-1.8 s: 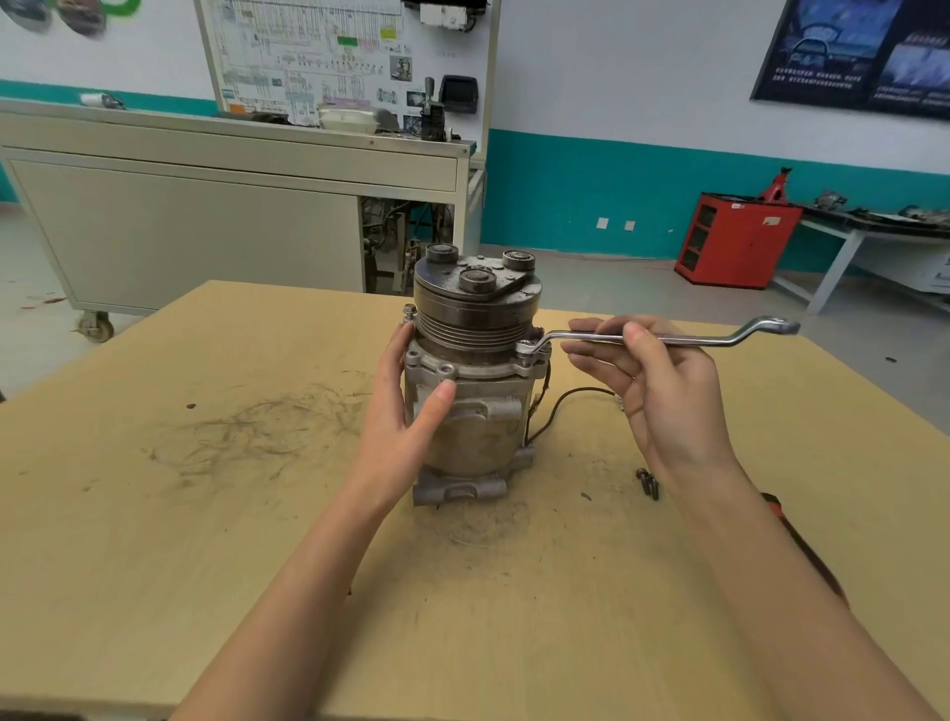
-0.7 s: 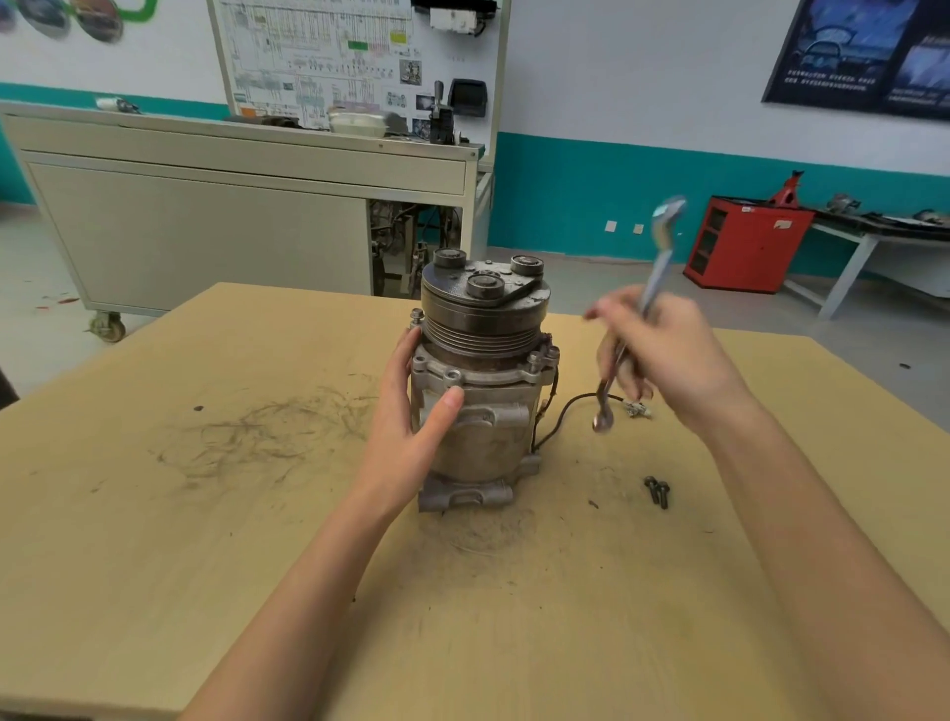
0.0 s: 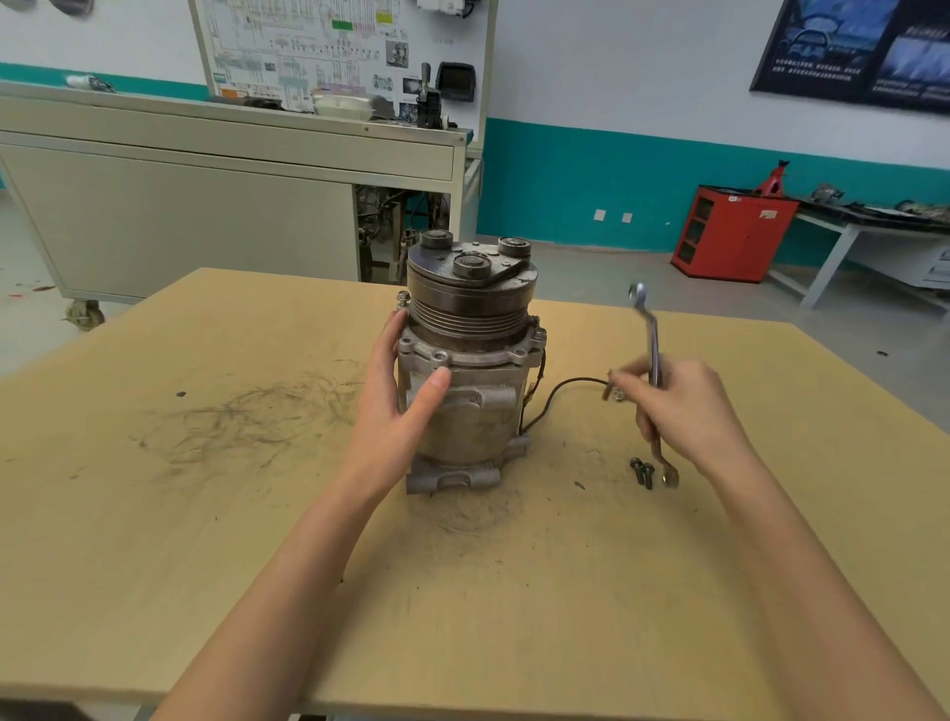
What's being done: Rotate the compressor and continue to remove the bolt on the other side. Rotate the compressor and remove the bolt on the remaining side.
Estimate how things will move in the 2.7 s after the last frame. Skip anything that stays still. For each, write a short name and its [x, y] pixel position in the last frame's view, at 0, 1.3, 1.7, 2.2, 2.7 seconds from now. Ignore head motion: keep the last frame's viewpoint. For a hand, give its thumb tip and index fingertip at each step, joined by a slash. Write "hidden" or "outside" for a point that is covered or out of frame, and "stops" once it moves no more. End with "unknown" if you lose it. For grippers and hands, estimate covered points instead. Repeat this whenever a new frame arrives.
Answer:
silver offset ring wrench: [655, 384] [680, 458] [684, 452] [685, 446] [733, 477]
dark hex bolt: [609, 391] [660, 476] stops
left hand: [445, 365]/[405, 305] [525, 336]/[395, 242] [497, 339]/[383, 245] [500, 355]/[391, 258] [481, 355]/[394, 251]
right hand: [610, 369]/[612, 386] [661, 447]/[677, 471] [662, 440]/[672, 458] [665, 440]/[676, 446] [674, 477]/[703, 479]

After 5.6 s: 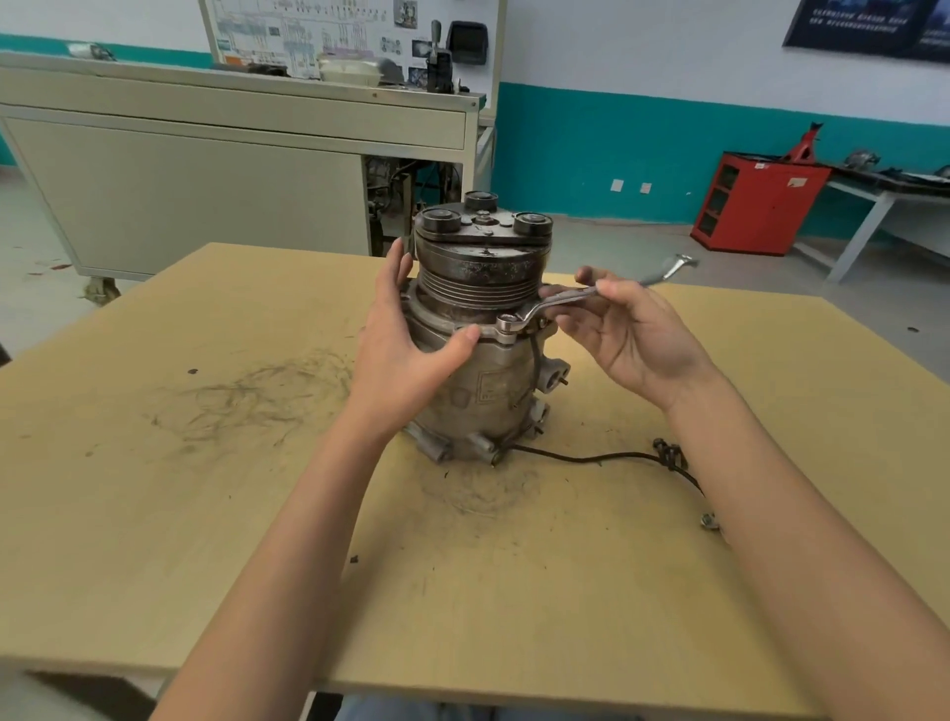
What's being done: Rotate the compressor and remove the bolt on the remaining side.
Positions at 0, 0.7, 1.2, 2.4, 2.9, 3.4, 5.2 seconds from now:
silver offset ring wrench: [601, 290] [412, 304] [570, 386] [384, 306] [469, 357] [555, 409] [515, 402]
right hand: [588, 283]/[577, 278] [463, 318]/[452, 333] [510, 352]/[505, 339] [438, 287]/[417, 314] unknown

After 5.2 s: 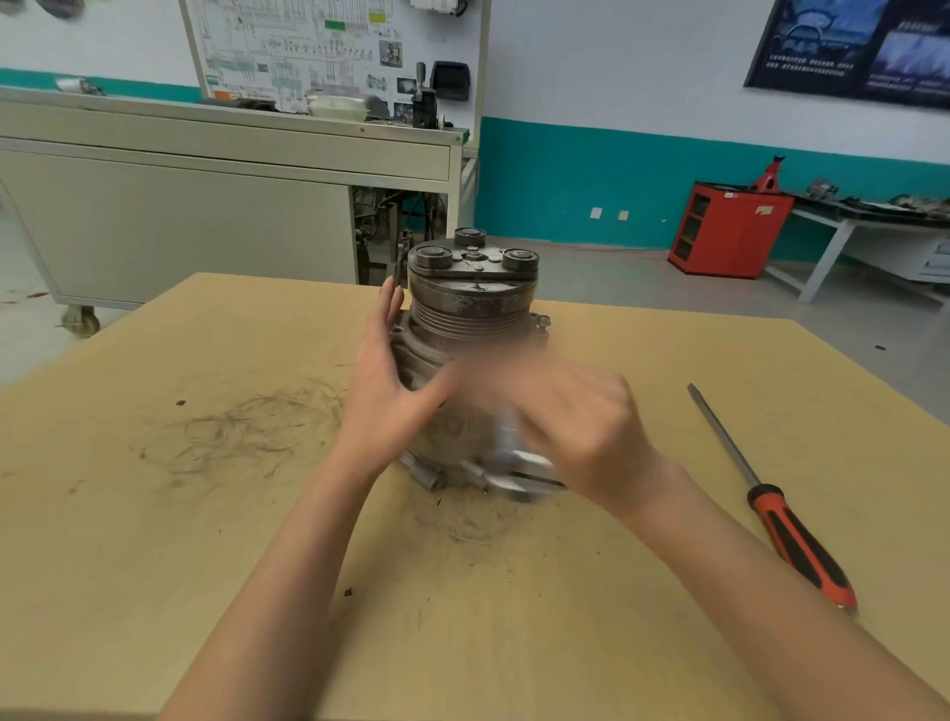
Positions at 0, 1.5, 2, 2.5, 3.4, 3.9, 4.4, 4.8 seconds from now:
silver offset ring wrench: [508, 431] hidden hidden [458, 411] [647, 230] [634, 303] [620, 378] [571, 298]

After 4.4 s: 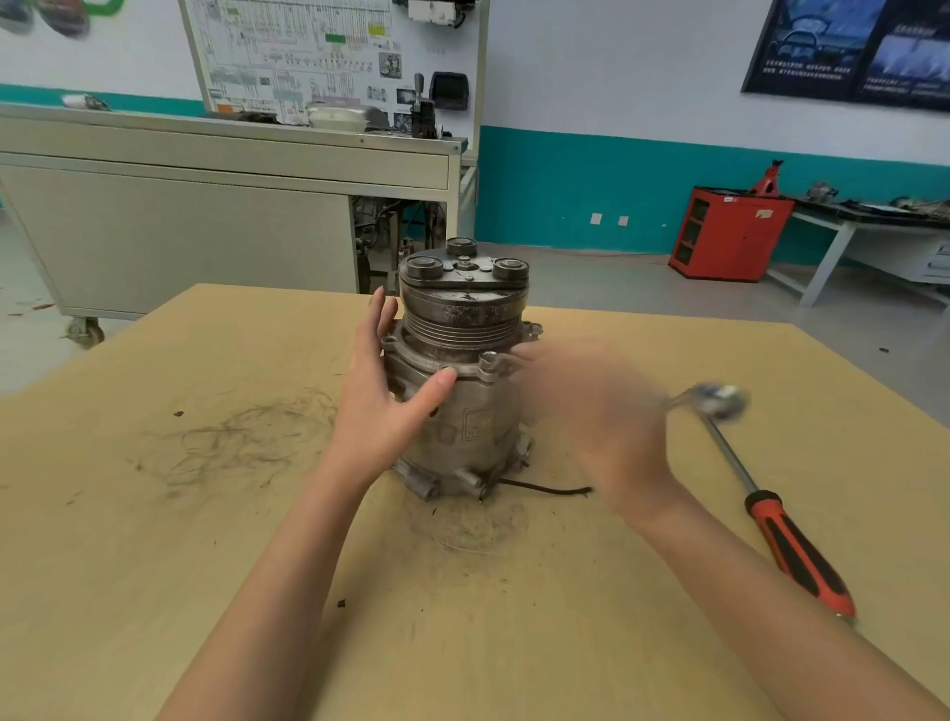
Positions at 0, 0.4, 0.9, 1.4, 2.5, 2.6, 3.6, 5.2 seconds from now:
silver offset ring wrench: [609, 387] [562, 306] [486, 278] [378, 399] [615, 257] [620, 240] [543, 441] [397, 397]
left hand: [458, 367]/[383, 285] [456, 366]/[382, 284] [455, 365]/[385, 285] [429, 340]/[386, 283] [461, 370]/[378, 289] [463, 371]/[378, 289] [461, 372]/[378, 293] [467, 374]/[416, 327]
right hand: [550, 348]/[523, 360] [556, 297]/[543, 296] [469, 299]/[488, 300] [431, 362]/[420, 366] [617, 227]/[585, 263] [587, 227]/[568, 266] [499, 386]/[496, 392] [444, 356]/[437, 382]

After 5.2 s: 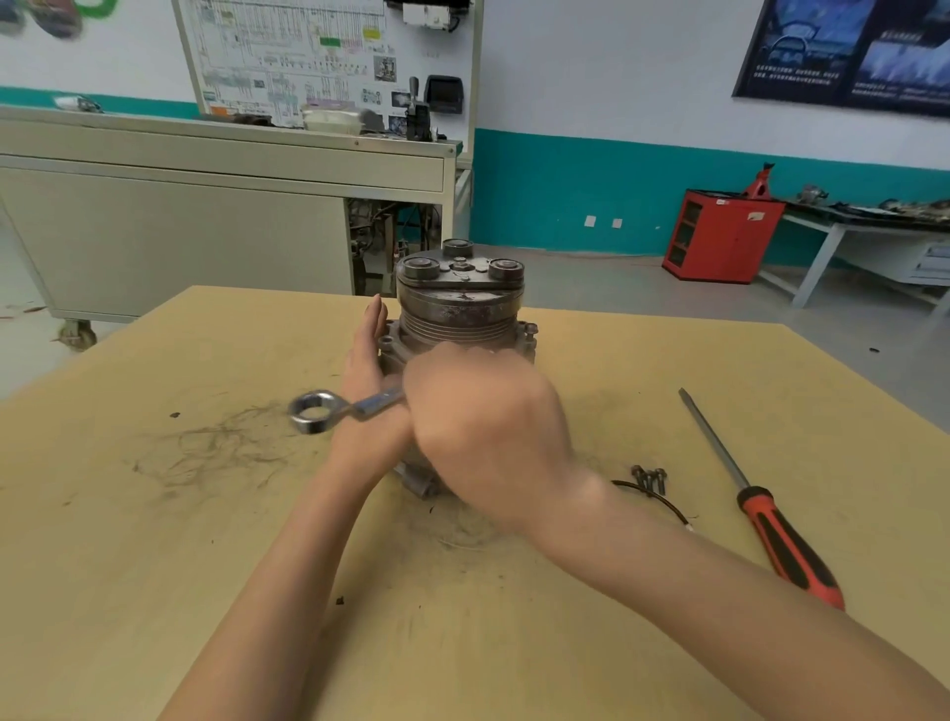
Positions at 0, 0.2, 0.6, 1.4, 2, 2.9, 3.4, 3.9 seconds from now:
silver offset ring wrench: [395, 395] [584, 398] [613, 317] [613, 366] [599, 272] [617, 332] [509, 345] [367, 399]
left hand: [464, 373]/[413, 328] [463, 368]/[376, 291] [458, 366]/[373, 288] [459, 369]/[376, 292] [460, 368]/[377, 291] [457, 369]/[376, 293] [457, 370]/[378, 293] [434, 358]/[399, 310]
right hand: [441, 355]/[434, 381] [526, 366]/[512, 365] [590, 300]/[558, 320] [581, 346]/[545, 347] [544, 271]/[534, 301] [609, 309]/[575, 328] [476, 344]/[507, 351] [380, 408]/[401, 397]

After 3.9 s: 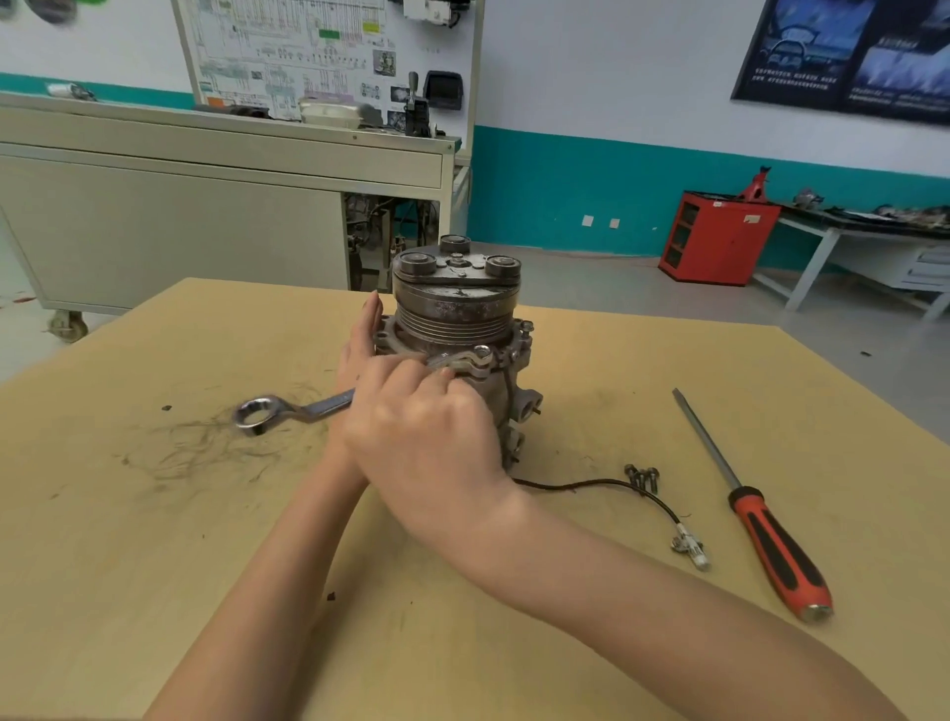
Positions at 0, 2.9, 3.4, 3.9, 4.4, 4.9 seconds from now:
silver offset ring wrench: [361, 394] [409, 405] [506, 390] [594, 377] [597, 284] [420, 361]
left hand: [429, 354]/[395, 306] [428, 355]/[380, 283] unknown
right hand: [374, 403]/[395, 393] [418, 396]/[439, 403] unknown

